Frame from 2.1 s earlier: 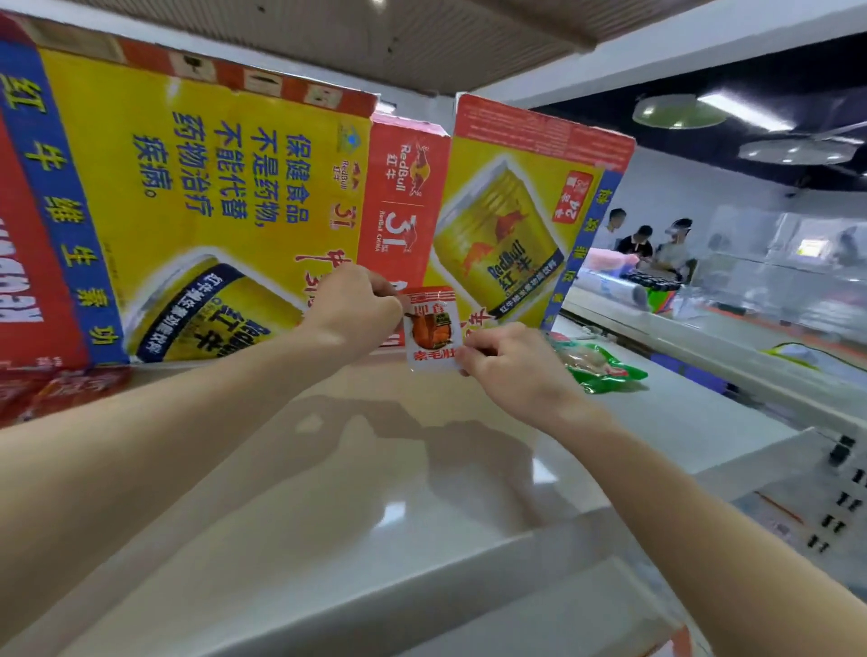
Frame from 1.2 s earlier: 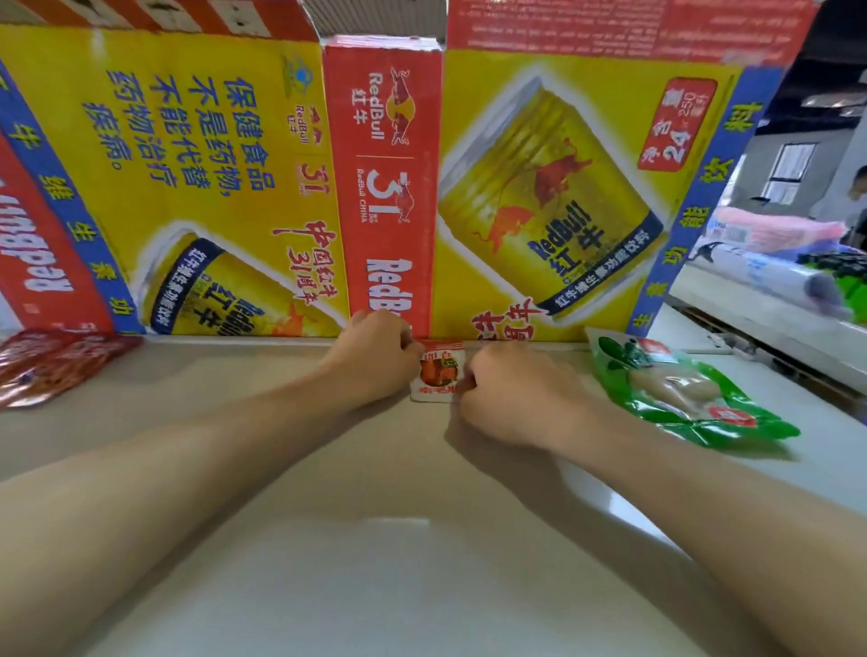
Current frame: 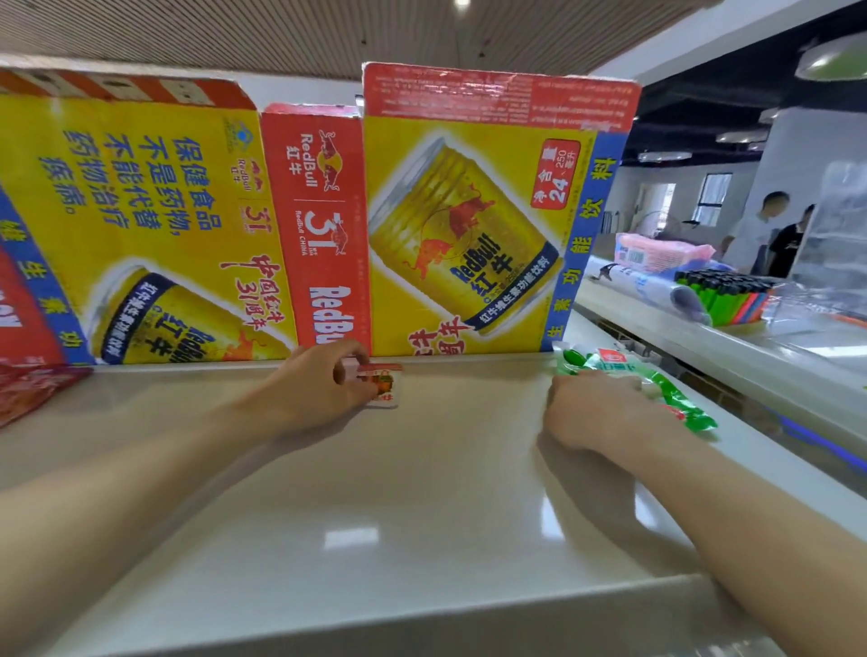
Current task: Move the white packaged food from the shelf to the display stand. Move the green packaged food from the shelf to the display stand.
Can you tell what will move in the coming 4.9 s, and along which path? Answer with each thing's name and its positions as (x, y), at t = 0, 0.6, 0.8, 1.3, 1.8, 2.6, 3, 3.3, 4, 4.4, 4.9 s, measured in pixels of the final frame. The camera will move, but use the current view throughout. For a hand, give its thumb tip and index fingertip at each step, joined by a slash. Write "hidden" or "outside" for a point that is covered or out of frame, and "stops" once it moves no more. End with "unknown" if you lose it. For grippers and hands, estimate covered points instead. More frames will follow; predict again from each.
small white snack packet: (381, 386) (414, 377) (398, 378) (376, 376) stops
green pickled radish pouch: (634, 383) (639, 386) (652, 386) (634, 395) stops
left hand: (375, 375)/(368, 370) (421, 375)/(411, 374) (402, 371)/(397, 371) (370, 345)/(366, 337) (120, 382)/(123, 314) unknown
right hand: (548, 416)/(563, 400) (562, 411)/(559, 398) (580, 410)/(584, 384) (521, 376)/(523, 359) (183, 385)/(209, 296) unknown

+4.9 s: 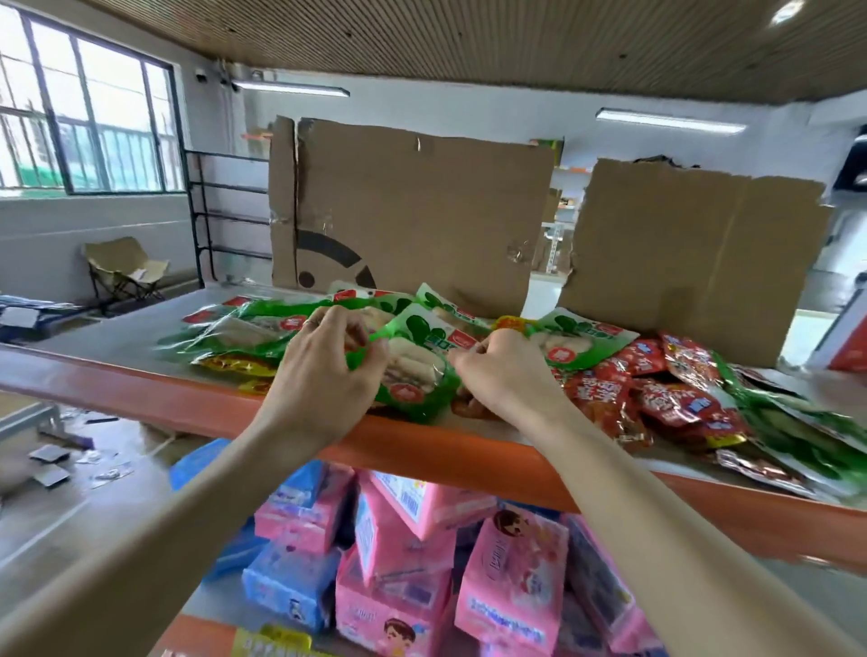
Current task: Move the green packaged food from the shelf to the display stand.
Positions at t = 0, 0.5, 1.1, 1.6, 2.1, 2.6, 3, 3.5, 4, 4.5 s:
green pickled radish pouch: (417, 360) (425, 359) (425, 339) (527, 364) outside outside hidden outside outside outside
left hand: (386, 337)/(374, 342) (404, 367)/(387, 368) (383, 349)/(381, 346) (471, 299)/(486, 305) outside outside unknown
right hand: (454, 352)/(466, 378) (439, 356)/(461, 371) (464, 337)/(458, 328) (610, 367)/(621, 345) outside unknown

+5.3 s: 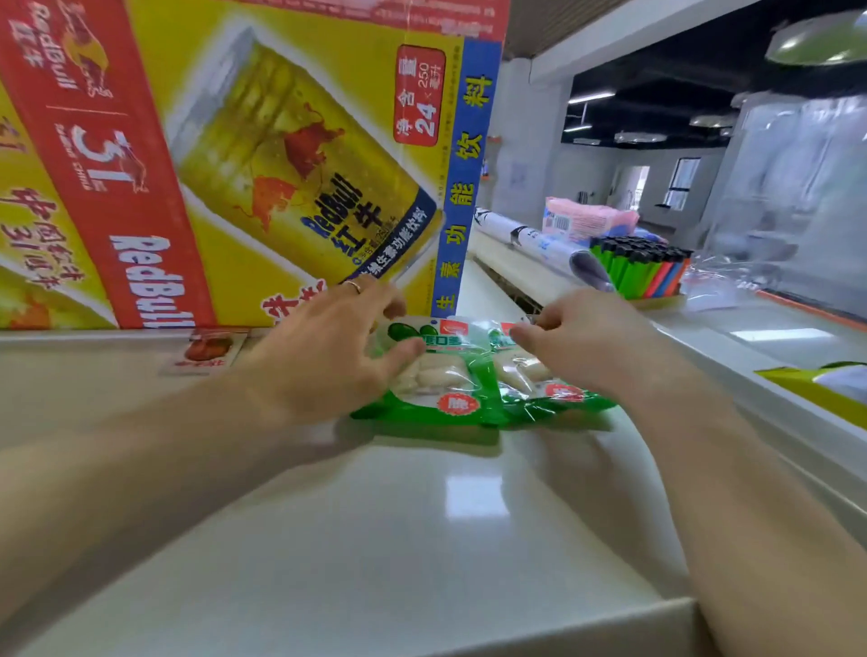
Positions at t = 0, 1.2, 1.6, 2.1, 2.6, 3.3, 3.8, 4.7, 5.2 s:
left hand: (431, 339)/(408, 316) (480, 396)/(471, 345) (427, 287)/(413, 223) outside unknown
right hand: (510, 329)/(541, 357) (500, 344)/(501, 356) (440, 263)/(436, 220) outside unknown

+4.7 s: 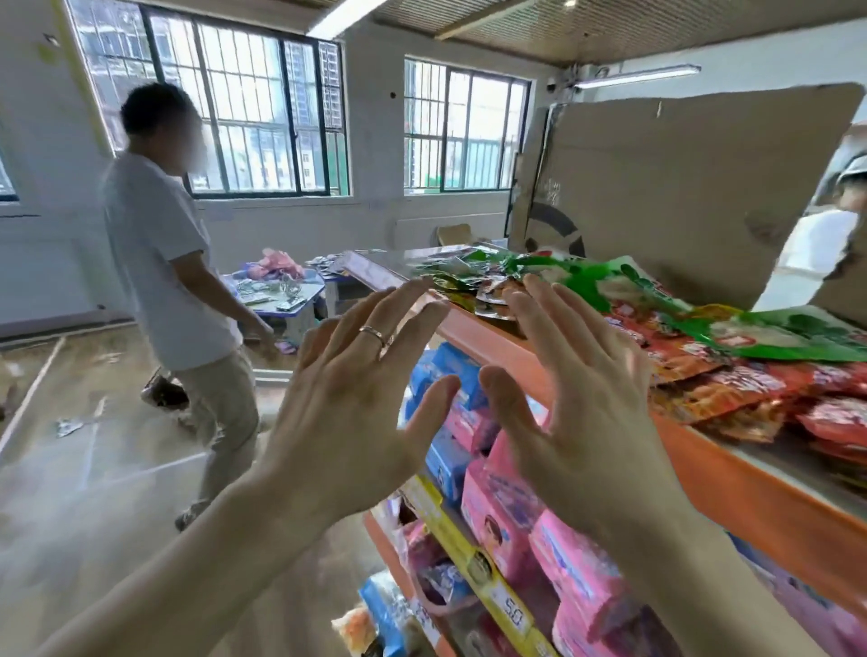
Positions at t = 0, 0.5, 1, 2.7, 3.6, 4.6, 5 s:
green pickled radish pouch: hidden (412, 243) (470, 270) (555, 242) hidden hidden hidden
left hand: (445, 377)/(436, 306) (392, 276)/(402, 245) (456, 257)/(458, 242) (538, 202)/(538, 211) unknown
right hand: (490, 364)/(509, 286) (408, 268)/(441, 233) (446, 267)/(479, 249) (566, 272)/(567, 292) unknown

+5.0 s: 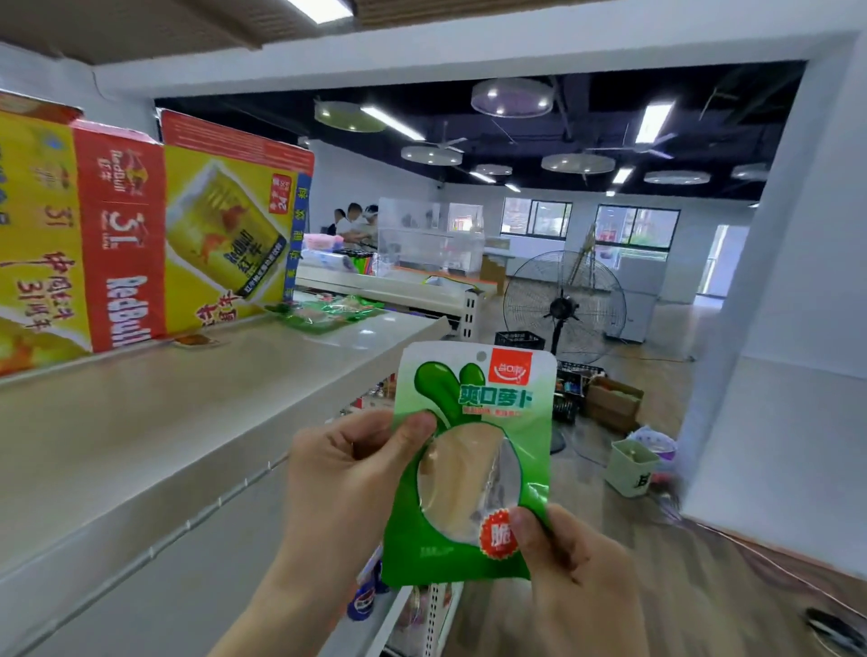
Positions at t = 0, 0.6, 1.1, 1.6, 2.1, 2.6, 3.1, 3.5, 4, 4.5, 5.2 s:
green pickled radish pouch: (469, 465) (478, 388) (493, 359) (464, 338) (375, 303) (328, 239) (278, 319) (282, 328) (301, 320) (291, 322) (291, 319)
left hand: (436, 422)/(448, 426) (455, 355)/(461, 358) (482, 333)/(489, 330) (452, 319)/(455, 318) (355, 280)/(367, 282) (293, 216)/(299, 223) (241, 298)/(230, 314) (238, 314)/(228, 326) (326, 321)/(303, 310) (313, 331)/(298, 317) (291, 294)/(252, 311)
right hand: (499, 528)/(493, 545) (504, 417)/(497, 419) (510, 381)/(508, 389) (481, 353)/(479, 367) (399, 322)/(404, 344) (343, 255)/(368, 274) (294, 314)/(316, 310) (302, 323)/(321, 316) (306, 305)/(305, 313) (315, 315)/(282, 305) (309, 306)/(283, 297)

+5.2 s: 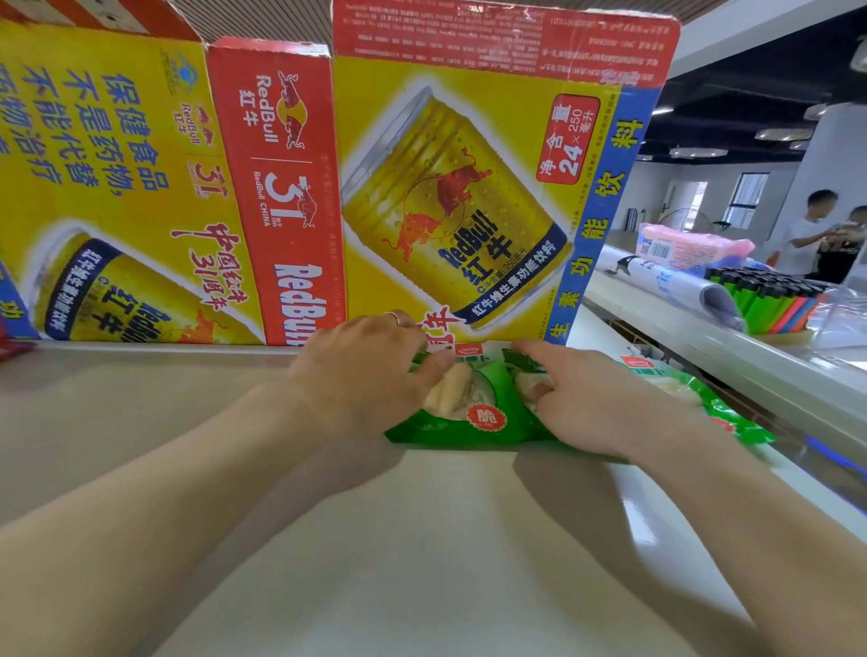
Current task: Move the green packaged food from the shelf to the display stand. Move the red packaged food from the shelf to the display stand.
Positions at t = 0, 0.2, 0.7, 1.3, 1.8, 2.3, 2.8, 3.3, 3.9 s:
left hand: (462, 350)/(433, 353) (458, 339)/(436, 314) (501, 291)/(483, 216) outside/(164, 393) outside unknown
right hand: (532, 378)/(501, 342) (523, 362)/(500, 320) (552, 312)/(548, 249) (346, 564)/(368, 401) unknown

